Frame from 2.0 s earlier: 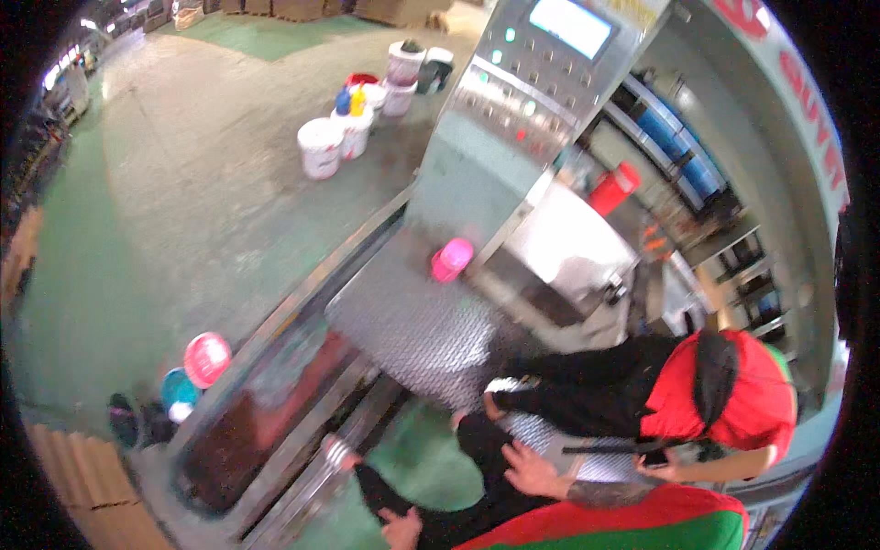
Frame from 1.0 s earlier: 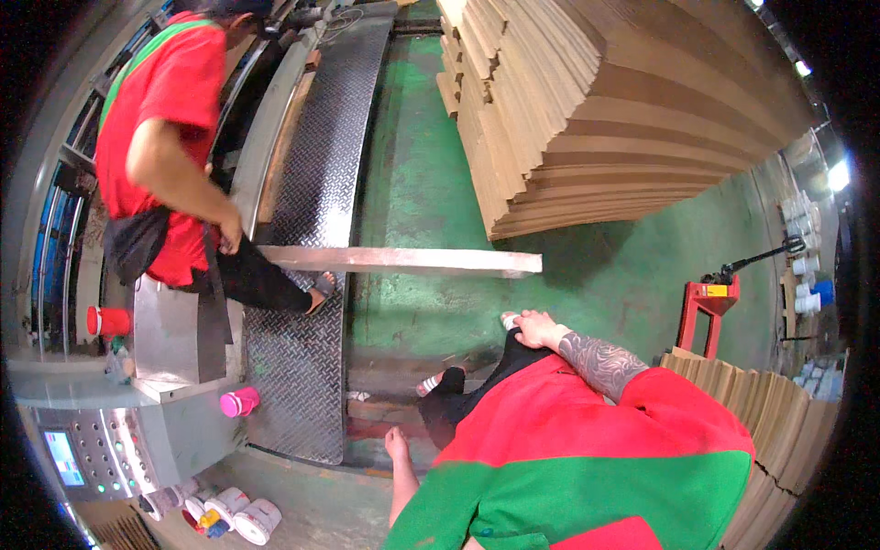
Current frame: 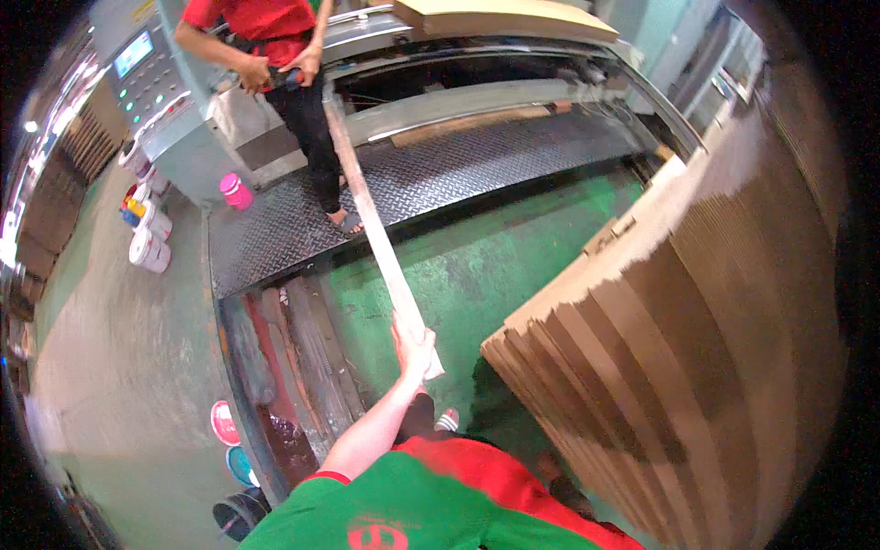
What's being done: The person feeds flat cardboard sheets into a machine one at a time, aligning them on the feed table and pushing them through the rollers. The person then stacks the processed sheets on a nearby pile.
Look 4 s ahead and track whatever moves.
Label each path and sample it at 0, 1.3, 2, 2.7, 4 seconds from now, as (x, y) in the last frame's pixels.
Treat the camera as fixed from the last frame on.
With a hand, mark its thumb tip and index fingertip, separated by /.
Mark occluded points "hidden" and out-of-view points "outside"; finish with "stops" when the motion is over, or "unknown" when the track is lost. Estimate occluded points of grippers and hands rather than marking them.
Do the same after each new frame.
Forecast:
left hand: (429, 332)/(392, 311) (431, 343)/(397, 325) (377, 405)/(374, 394) (244, 399)/(251, 402) (152, 210)/(155, 225)
right hand: (524, 460)/(527, 453) (397, 329)/(417, 308) (407, 345)/(426, 310) (345, 359)/(356, 359) (181, 230)/(193, 236)

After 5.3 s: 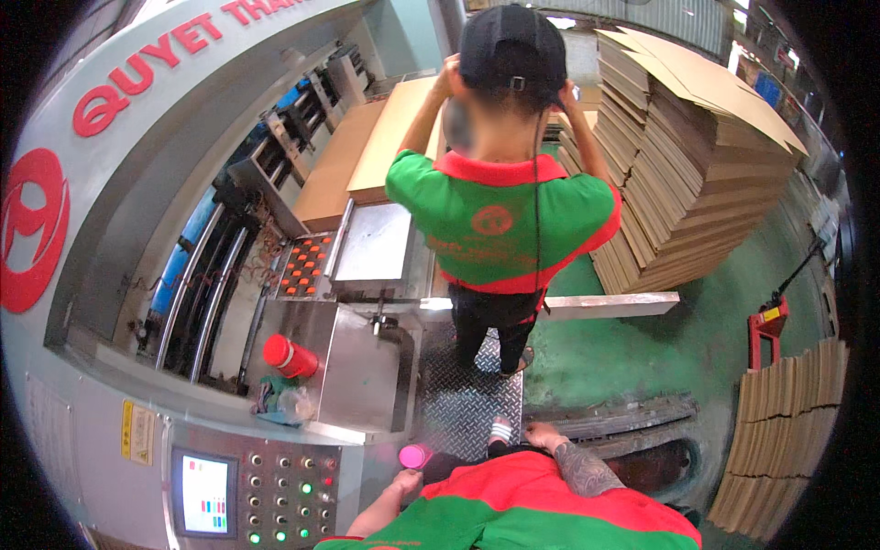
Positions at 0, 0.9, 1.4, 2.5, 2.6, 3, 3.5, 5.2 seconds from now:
left hand: (424, 469)/(420, 472) (433, 443)/(429, 444) (433, 451)/(432, 453) (423, 467)/(420, 467) (420, 470)/(417, 469) (402, 468)/(401, 468) (405, 476)/(404, 477) (419, 455)/(415, 454)
right hand: (524, 435)/(528, 430) (543, 445)/(549, 446) (540, 431)/(542, 432) (531, 442)/(537, 440) (524, 446)/(530, 443) (507, 460)/(513, 456) (511, 465)/(518, 460) (530, 443)/(532, 441)

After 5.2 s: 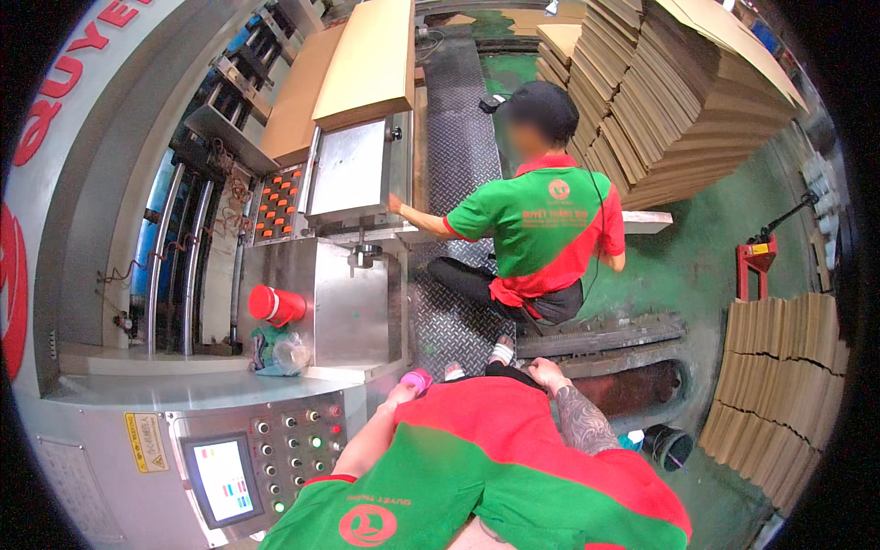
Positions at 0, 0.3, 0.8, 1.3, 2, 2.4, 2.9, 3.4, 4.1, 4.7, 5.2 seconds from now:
bundle of flat cardboard sheets: (369, 58) (369, 58) (369, 58) (369, 58) (369, 58) (369, 58) (369, 58) (367, 45) (361, 47) (363, 45) (354, 26)
left hand: (420, 387)/(416, 386) (434, 366)/(431, 363) (426, 373)/(421, 372) (417, 356)/(413, 354) (385, 216)/(375, 206) (391, 221)/(381, 212) (379, 175)/(378, 194) (359, 126)/(377, 140) (335, 129)/(348, 134) (336, 127)/(349, 137) (329, 97)/(333, 118)
right hand: (529, 367)/(531, 364) (544, 368)/(548, 366) (534, 362)/(537, 362) (535, 367)/(538, 367) (537, 316)/(540, 321) (532, 303)/(541, 308) (499, 118)/(506, 122) (405, 62)/(419, 60) (421, 43)/(433, 52) (414, 24)/(416, 38) (417, 22)/(414, 35)

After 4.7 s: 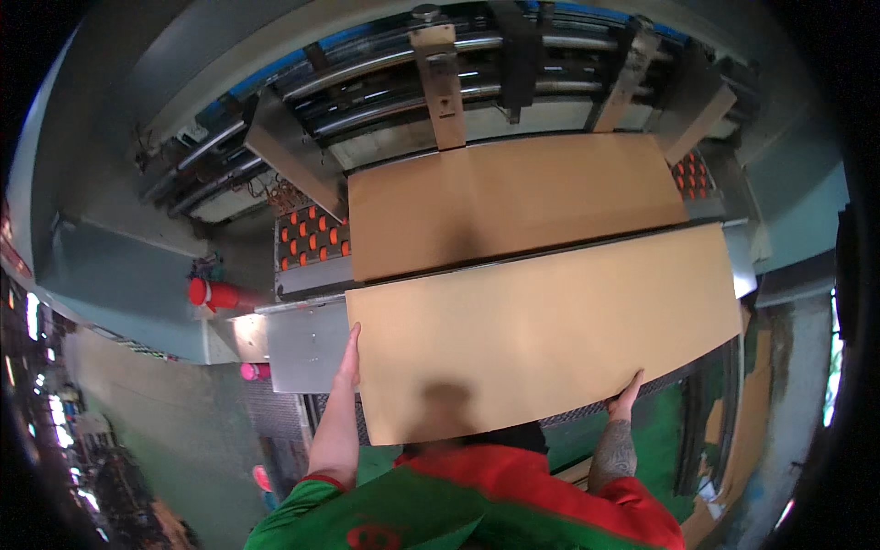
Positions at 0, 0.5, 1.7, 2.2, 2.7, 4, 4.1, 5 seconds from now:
bundle of flat cardboard sheets: (543, 330) (564, 320) (558, 322) (517, 310) (500, 316) (506, 301) (493, 305) (453, 335)
left hand: (355, 325)/(372, 329) (313, 356)/(327, 344) (277, 385)/(293, 358) (302, 341)/(324, 312) (317, 337)/(329, 302) (309, 363)/(308, 317) (310, 359)/(309, 314) (391, 370)/(354, 323)
right hand: (645, 373)/(627, 366) (649, 378)/(632, 363) (730, 323)/(735, 313) (656, 246)/(659, 225) (668, 243)/(670, 218) (666, 231)/(671, 207) (639, 250)/(654, 210) (416, 374)/(383, 305)

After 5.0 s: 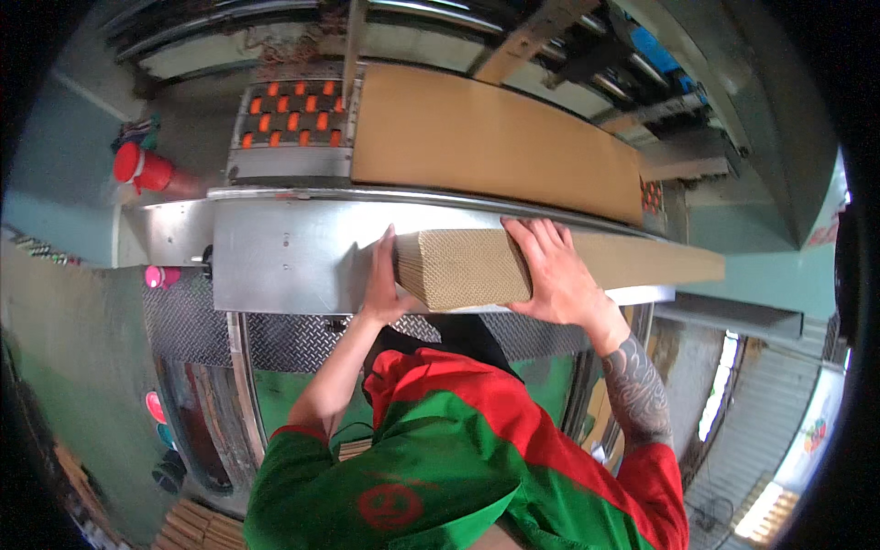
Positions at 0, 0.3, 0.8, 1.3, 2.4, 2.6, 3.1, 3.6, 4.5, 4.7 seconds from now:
bundle of flat cardboard sheets: (550, 267) (548, 269) (572, 291) (575, 274) (534, 202) (535, 197) (538, 177) (529, 146) (513, 154) (503, 160)
left hand: (431, 291)/(388, 228) (433, 269)/(400, 233) (375, 305)/(334, 256) (314, 429)/(236, 334) (328, 272)/(328, 271) (336, 291)/(344, 288) (344, 228)/(338, 240) (343, 138)/(335, 154) (306, 165)/(320, 170) (304, 177)/(316, 171)
right hand: (511, 300)/(510, 220) (520, 306)/(514, 221) (744, 334)/(742, 323) (607, 282)/(590, 259) (616, 263)/(593, 263) (615, 259)/(592, 262) (621, 232)/(597, 238) (605, 204)/(590, 200) (596, 205)/(585, 200) (604, 213)/(591, 205)

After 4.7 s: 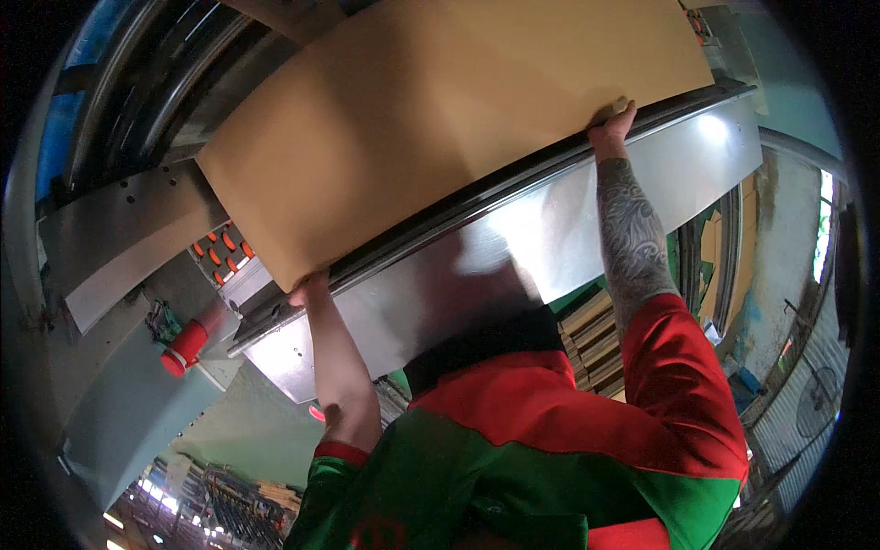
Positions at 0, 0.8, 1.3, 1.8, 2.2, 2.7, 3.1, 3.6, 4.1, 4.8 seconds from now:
bundle of flat cardboard sheets: (440, 117) (450, 110) (459, 102) (448, 86) (448, 86) (448, 86) (448, 86) (448, 86) (448, 86) hidden
left hand: (272, 289)/(280, 262) (277, 283)/(284, 260) (271, 271)/(280, 251) (293, 270)/(320, 249) (422, 357)/(419, 355) (381, 381)/(378, 383) (298, 355)/(287, 354) (306, 344)/(288, 343) (392, 305)/(370, 289) (573, 296)/(580, 283)
right hand: (632, 101)/(610, 89) (631, 95)/(608, 85) (619, 86)/(599, 78) (586, 92)/(577, 86) (501, 296)/(499, 257) (500, 302)/(492, 268) (476, 338)/(483, 314) (495, 352)/(505, 334) (510, 384)/(511, 376) outside

